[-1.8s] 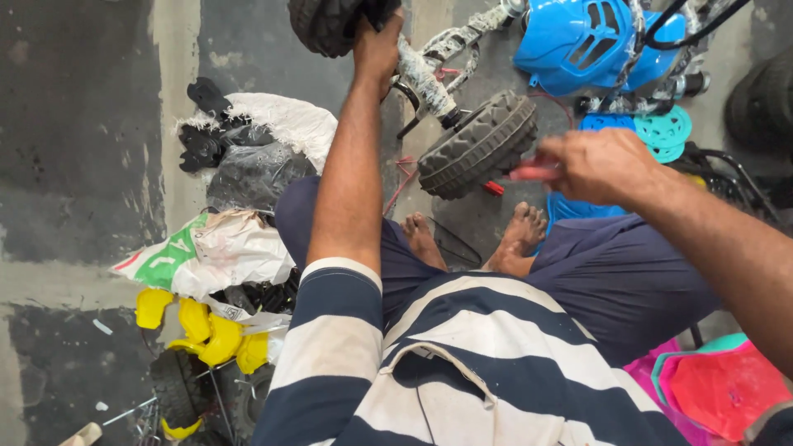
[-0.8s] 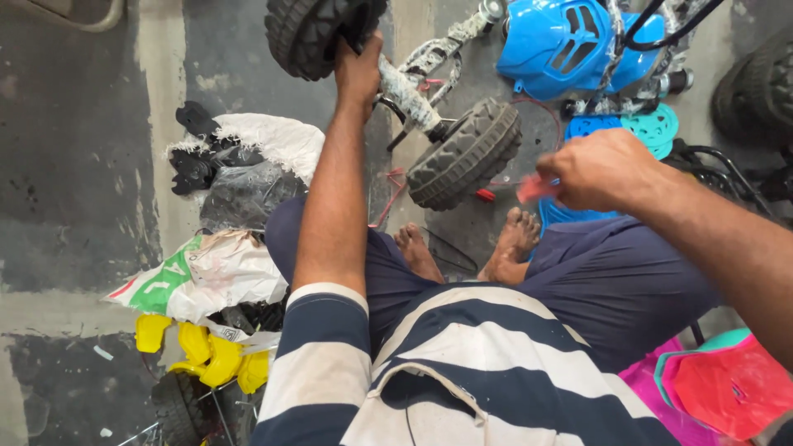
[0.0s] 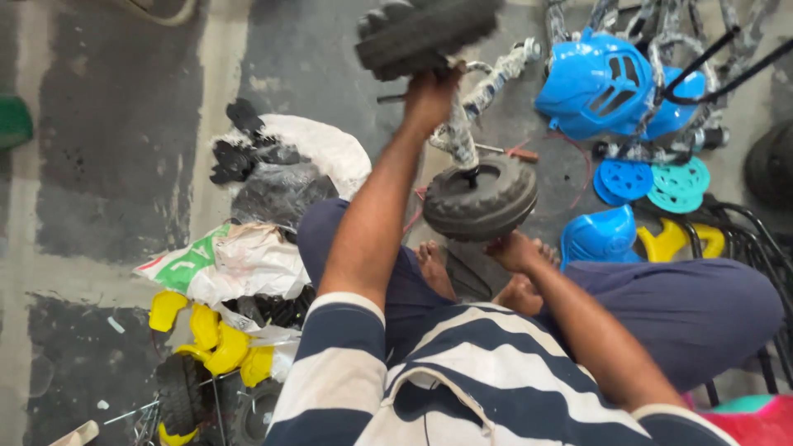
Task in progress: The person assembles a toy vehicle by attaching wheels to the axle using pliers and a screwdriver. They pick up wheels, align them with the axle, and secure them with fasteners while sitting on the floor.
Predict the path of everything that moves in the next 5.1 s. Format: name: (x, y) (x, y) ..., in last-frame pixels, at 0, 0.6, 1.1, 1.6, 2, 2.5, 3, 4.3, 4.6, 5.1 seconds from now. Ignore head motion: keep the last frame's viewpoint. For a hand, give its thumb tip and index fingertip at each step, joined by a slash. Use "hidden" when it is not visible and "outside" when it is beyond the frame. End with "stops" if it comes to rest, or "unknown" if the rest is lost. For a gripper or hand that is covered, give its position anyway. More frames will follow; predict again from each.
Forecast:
tricycle frame with axle and two black wheels: (456, 118) (446, 133) (437, 118) (441, 154) (413, 129) (415, 137) (416, 134) (376, 144) stops
red-handled pliers: (517, 233) (463, 227) stops
left hand: (461, 73)/(446, 76) (455, 158)/(455, 136) (455, 166)/(456, 145) (455, 189)/(452, 168) (349, 128)/(340, 118) (395, 118)/(372, 76) (397, 110)/(375, 70) (329, 35)/(318, 22) (322, 46)/(325, 27) (351, 29)/(357, 33)
right hand: (490, 249)/(496, 239) (526, 121)/(530, 106) (448, 73)/(439, 62) (432, 131)/(427, 120) (422, 131)/(412, 116) (409, 146)/(410, 116) (414, 139)/(414, 110) (451, 152)/(462, 102) (458, 154)/(464, 104) (458, 153)/(467, 103)

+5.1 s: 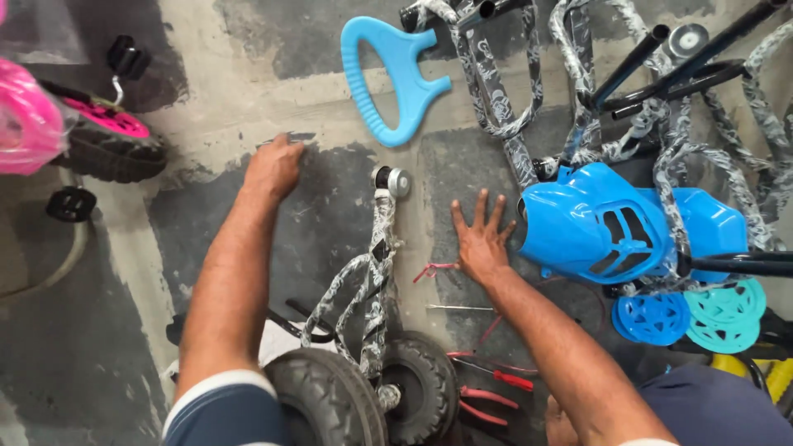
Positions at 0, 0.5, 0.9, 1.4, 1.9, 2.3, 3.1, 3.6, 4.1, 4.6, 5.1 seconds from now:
tricycle frame with axle and two black wheels: (359, 372) (359, 372) (359, 372) (359, 372) (386, 368) (380, 381) (394, 375) (396, 374) (400, 375) (398, 378) (412, 391)
small black axle fastener: hidden hidden outside (368, 434) (374, 393) (379, 362) (396, 358) (410, 360) (403, 368) (401, 368) hidden
left hand: (291, 157)/(301, 154) outside/(314, 436) outside (336, 434)/(274, 417) (378, 401)/(370, 391) (383, 419)/(374, 408) (406, 413)/(393, 404) (413, 413)/(401, 402) (411, 408)/(399, 403) (412, 415)/(398, 407) (401, 380)/(384, 364)
right hand: (453, 265)/(453, 203) (456, 227)/(458, 186) outside outside (365, 393)/(356, 389) (378, 383)/(369, 377) (397, 380)/(386, 378) (407, 381)/(402, 376) (394, 391)/(389, 386) (400, 393)/(395, 393) (405, 394)/(400, 397)

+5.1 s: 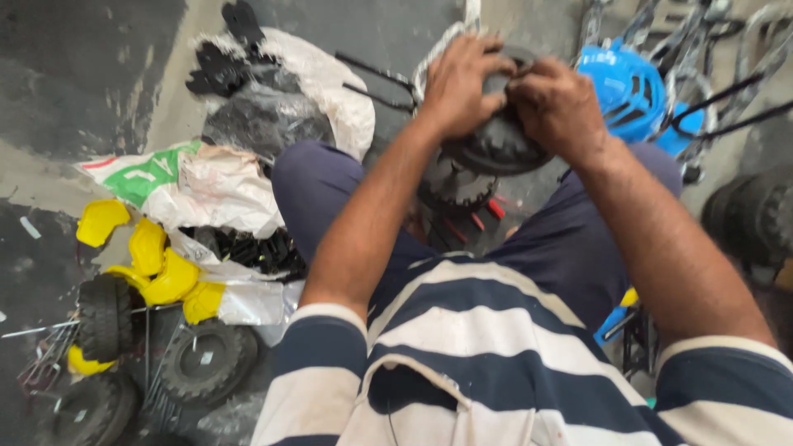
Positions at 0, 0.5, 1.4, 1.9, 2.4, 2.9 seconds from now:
tricycle frame with axle and two black wheels: (493, 124) (497, 131) (502, 138) (485, 142) (418, 111) (381, 108)
left hand: (504, 97)/(510, 66) (516, 115)/(515, 90) (513, 138)/(524, 112) (497, 125)/(500, 101) (416, 49)/(416, 25) (374, 41)/(367, 15)
right hand: (517, 94)/(514, 93) (543, 97)/(534, 96) (549, 144)/(554, 136) (610, 190)/(637, 173) (592, 309)/(606, 303) (522, 313)/(535, 304)

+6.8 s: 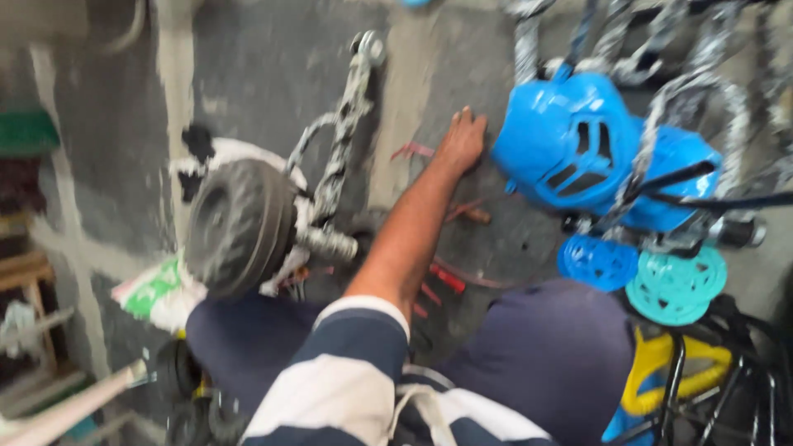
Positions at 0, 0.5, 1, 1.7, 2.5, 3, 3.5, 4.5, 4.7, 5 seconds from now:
tricycle frame with axle and two black wheels: (297, 229) (297, 229) (297, 229) (339, 228) (347, 212) hidden hidden (372, 182) (385, 189) (404, 185)
wooden block: hidden hidden hidden (458, 276) (479, 267) (455, 275) (464, 264) (469, 282) stops
left hand: (482, 130)/(485, 122) (477, 256)/(473, 246) (451, 338)/(455, 328) (226, 266)/(216, 250) (250, 218)/(244, 213) unknown

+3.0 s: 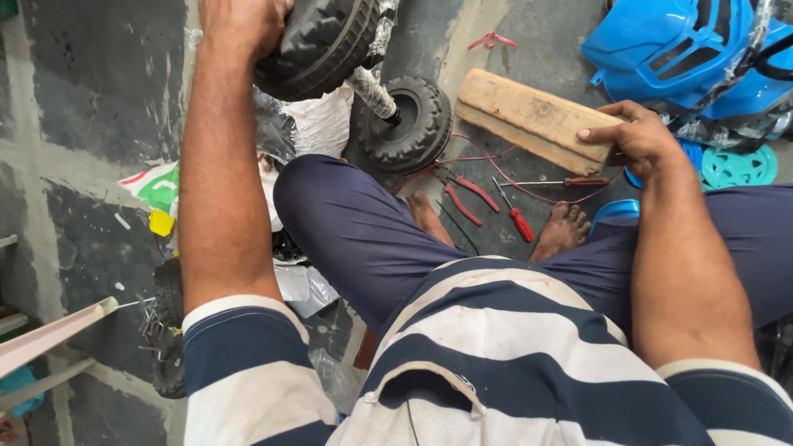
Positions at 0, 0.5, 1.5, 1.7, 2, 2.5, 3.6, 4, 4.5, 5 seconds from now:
tricycle frame with axle and two black wheels: hidden hidden (409, 62) (434, 58) (458, 52) (454, 57) (464, 56) (462, 49) (431, 45) (418, 48)
right hand: (584, 136)/(594, 116) (522, 157)/(549, 107) (460, 94)/(474, 90) (476, 99)/(487, 93) (493, 106)/(508, 99) (482, 115)/(502, 117) (503, 115)/(514, 115) (498, 113)/(522, 109) (386, 66)/outside (377, 87)/(373, 30)

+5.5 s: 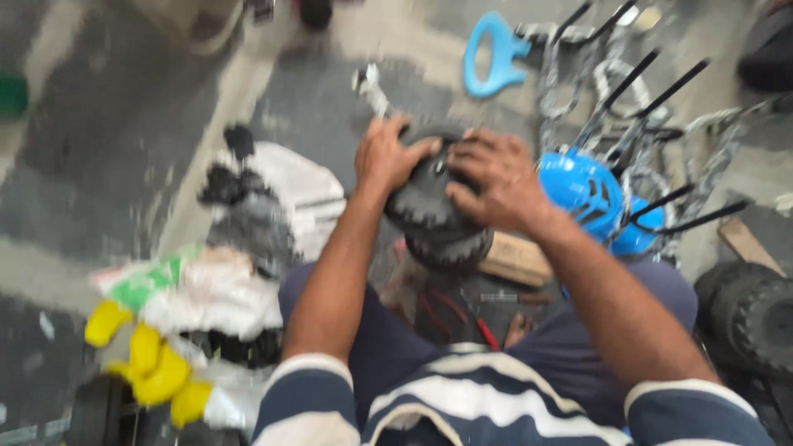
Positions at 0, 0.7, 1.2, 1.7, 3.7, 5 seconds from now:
left hand: (439, 145)/(408, 122) (393, 117)/(387, 102) (415, 154)/(418, 138) (440, 166)/(429, 158) (441, 159)/(431, 152) (442, 168)/(428, 147)
right hand: (451, 193)/(451, 161) (450, 188)/(442, 161) (449, 186)/(442, 160) (448, 184)/(444, 153) (453, 175)/(458, 159) (451, 184)/(453, 160)

